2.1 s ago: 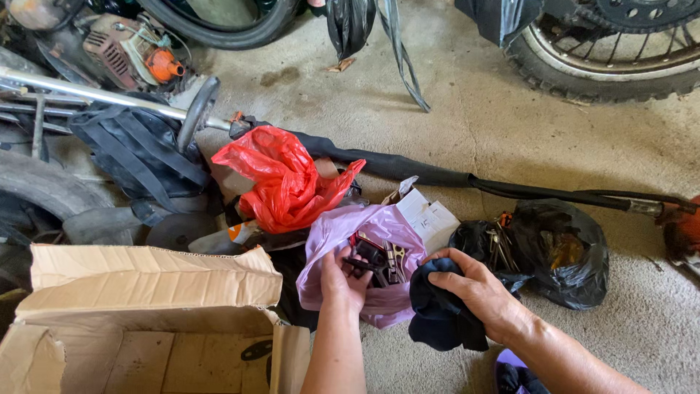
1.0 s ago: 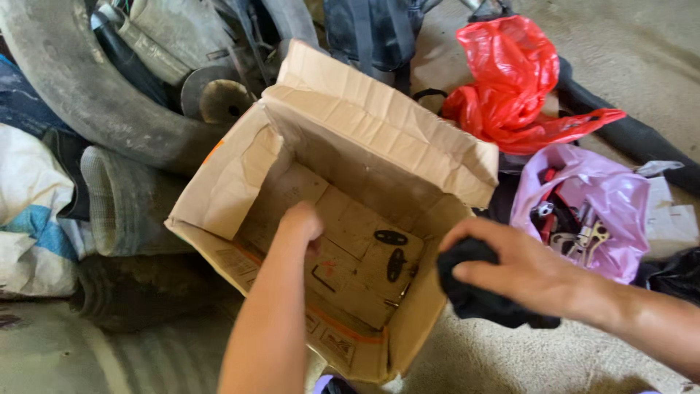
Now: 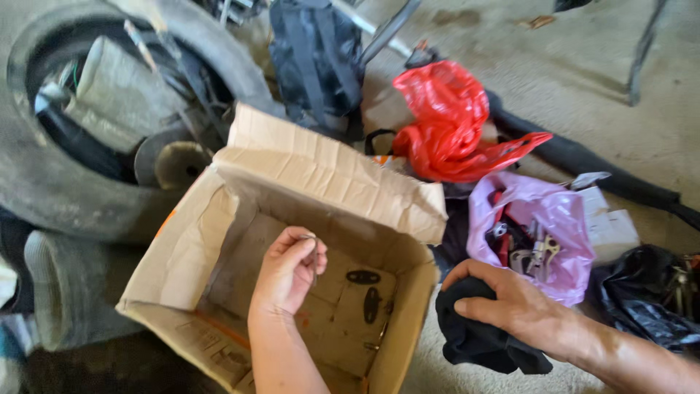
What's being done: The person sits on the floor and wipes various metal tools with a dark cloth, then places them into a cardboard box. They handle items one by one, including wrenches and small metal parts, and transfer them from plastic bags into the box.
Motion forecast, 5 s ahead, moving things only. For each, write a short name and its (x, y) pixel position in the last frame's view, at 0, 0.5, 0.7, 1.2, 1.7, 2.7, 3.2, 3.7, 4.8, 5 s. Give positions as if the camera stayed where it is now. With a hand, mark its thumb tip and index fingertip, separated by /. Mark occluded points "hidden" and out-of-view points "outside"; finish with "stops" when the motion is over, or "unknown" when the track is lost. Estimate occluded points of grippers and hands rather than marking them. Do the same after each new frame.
dark cloth: (481, 332) (586, 360) (593, 336) (566, 342) (566, 383) (601, 322) (638, 306) (584, 305) (621, 301) (585, 288)
L-shaped hex key: (314, 257) (489, 278) (537, 250) hidden hidden hidden hidden hidden (589, 293) (586, 291)
left hand: (309, 244)/(308, 239) (473, 249)/(477, 235) (518, 258)/(522, 249) (547, 302)/(548, 288) (491, 240)/(492, 238) (579, 333)/(574, 329) (574, 315)/(577, 316) (574, 308)/(577, 307) (579, 312)/(599, 323) (573, 304)/(588, 318)
right hand: (455, 309)/(443, 294) (570, 309)/(550, 296) (634, 285)/(592, 273) (562, 293)/(549, 281) (557, 335)/(553, 308) (605, 309)/(610, 290) (658, 291)/(660, 274) (587, 285)/(585, 273) (648, 268)/(641, 263) (597, 285)/(598, 272)

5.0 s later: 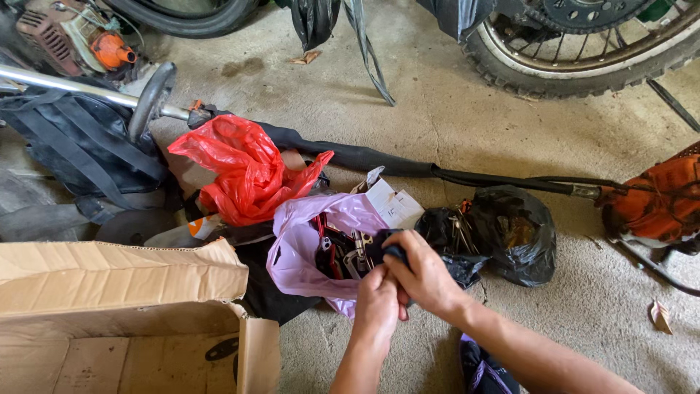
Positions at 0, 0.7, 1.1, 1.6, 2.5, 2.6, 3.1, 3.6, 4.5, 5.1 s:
dark cloth: (392, 257) (437, 253) (437, 255) (424, 258) (390, 275) (389, 276) (401, 260) (390, 264) (389, 234) (384, 269)
L-shaped hex key: (396, 259) (387, 259) (347, 240) hidden hidden hidden hidden hidden hidden hidden
black oval metal plate: (240, 362) (240, 362) (240, 362) (254, 352) (267, 343) (278, 355) (148, 291) (348, 261) (366, 270) (347, 275)
left hand: (394, 272)/(408, 278) (386, 273)/(402, 274) (352, 253)/(363, 249) (213, 241)/(227, 242) (266, 357)/(255, 366) (260, 350)/(251, 363) (88, 293)/(119, 255) (291, 243)/(352, 218) (348, 252)/(362, 243) (326, 251)/(348, 246)
right hand: (397, 251)/(396, 240) (456, 210)/(457, 212) (449, 213)/(447, 214) (420, 216)/(418, 215) (376, 243)/(372, 245) (375, 244)/(371, 246) (403, 219)/(396, 219) (395, 269)/(392, 241) (394, 239)/(392, 226) (385, 274)/(385, 258)

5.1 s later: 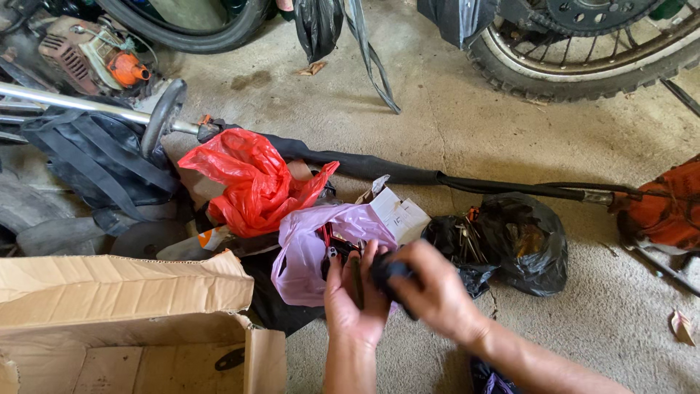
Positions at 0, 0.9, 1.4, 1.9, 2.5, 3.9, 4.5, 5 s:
dark cloth: (392, 276) (378, 258) (434, 251) (435, 252) (380, 286) (394, 280) (376, 283) (365, 266)
black oval metal plate: (355, 281) (372, 280) (363, 276) hidden hidden hidden hidden hidden
black oval metal plate: (230, 359) (230, 359) (230, 359) (230, 359) (230, 359) (232, 280) (365, 272) (372, 288)
left hand: (334, 258)/(356, 253) (342, 261)/(376, 237) (325, 267)/(362, 242) (253, 248)/(266, 235) (227, 313)/(221, 308) (214, 265)/(223, 229) (317, 261)/(368, 236) (321, 267)/(367, 244)
right hand: (393, 281)/(392, 265) (385, 254)/(381, 239) (439, 220)/(439, 216) (440, 218)/(440, 213) (373, 274)/(365, 261) (406, 238)/(388, 236) (383, 290)/(373, 270) (368, 273)/(363, 258)

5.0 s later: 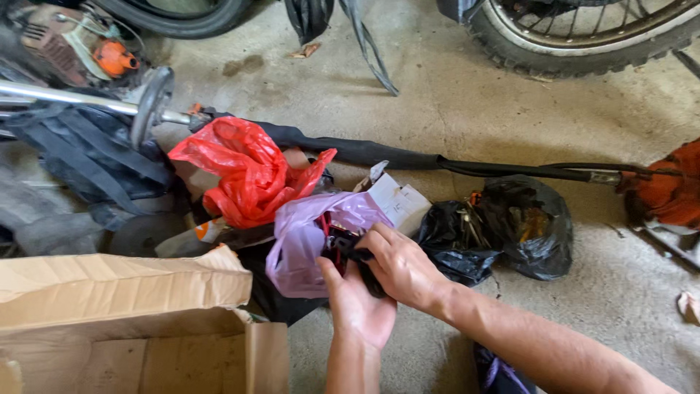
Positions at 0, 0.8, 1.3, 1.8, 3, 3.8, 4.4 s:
dark cloth: (363, 260) (419, 273) (450, 251) (459, 259) (332, 360) (388, 272) (409, 216)
cardboard box: (140, 331) (140, 331) (140, 331) (140, 331) outside (103, 137) (361, 35)
black oval metal plate: (372, 282) (379, 283) (387, 286) hidden hidden hidden hidden
left hand: (319, 262)/(365, 237) (362, 246)/(378, 242) (355, 255)/(386, 248) (186, 264)/(200, 250) (301, 376)/(275, 327) (346, 221)/(339, 195) (390, 178)/(387, 156)
right hand: (367, 268)/(361, 252) (420, 284)/(418, 268) (469, 236)/(471, 222) (462, 235)/(464, 228) (279, 339)/(290, 335) (363, 204)/(348, 191) (435, 154)/(426, 146)

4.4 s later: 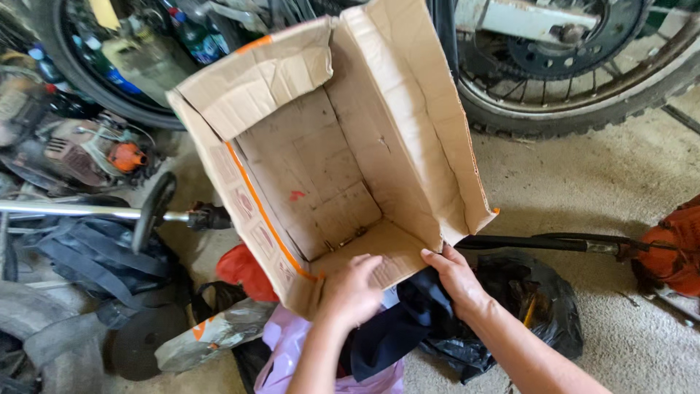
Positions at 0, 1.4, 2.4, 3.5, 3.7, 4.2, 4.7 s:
dark cloth: (402, 323) (414, 305) (406, 311) (411, 308) (411, 299) (406, 287) (409, 293)
cardboard box: (334, 164) (317, 161) (313, 163) (315, 157) (316, 152) stops
bunch of small metal bits: (348, 238) (359, 233) (360, 233) (364, 224) (363, 225) (362, 228) (361, 231)
left hand: (379, 283)/(377, 257) (339, 245)/(340, 244) (340, 244)/(342, 244) (364, 230)/(356, 226) (367, 229)/(361, 225) (367, 237)/(361, 236) (358, 218)/(363, 224)
right hand: (426, 254)/(418, 242) (425, 251)/(421, 241) (426, 252)/(420, 250) (423, 254)/(416, 252) (420, 253)/(416, 243) (408, 253)/(415, 232) (409, 256)/(413, 234)

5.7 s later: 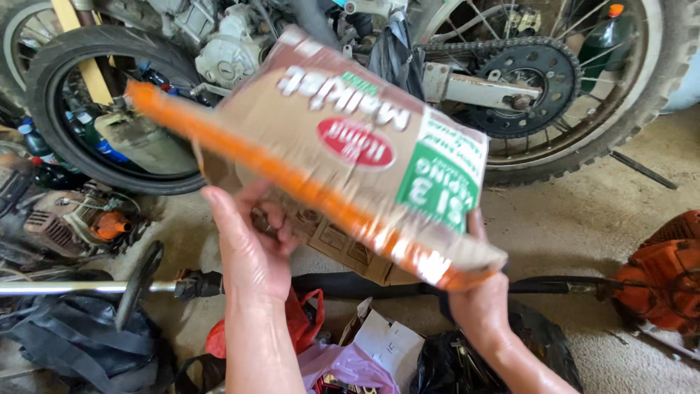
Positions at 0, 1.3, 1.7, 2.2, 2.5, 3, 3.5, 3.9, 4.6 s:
dark cloth: (451, 312) (422, 315) (435, 349) (421, 327) (410, 344) (415, 307) (424, 319) (430, 345) (434, 345)
cardboard box: (334, 164) (314, 232) (318, 251) (303, 234) (336, 253) (320, 183) (332, 209) (349, 255) (353, 248)
bunch of small metal bits: (264, 222) (288, 314) hidden hidden hidden hidden hidden hidden hidden
left hand: (205, 192)/(268, 182) (265, 287)/(278, 285) (246, 285)/(263, 280) (251, 308)/(268, 302) (271, 278)/(288, 273) (285, 262)/(302, 257) (260, 255)/(277, 246) (279, 261)/(296, 253) (285, 267)/(301, 258)
right hand: (445, 267)/(465, 223) (430, 266)/(439, 244) (435, 280)/(416, 295) (411, 273)/(400, 257) (411, 297)/(391, 299) (415, 259)/(407, 249) (425, 260)/(417, 253) (423, 288)/(418, 283) (431, 297)/(427, 297)

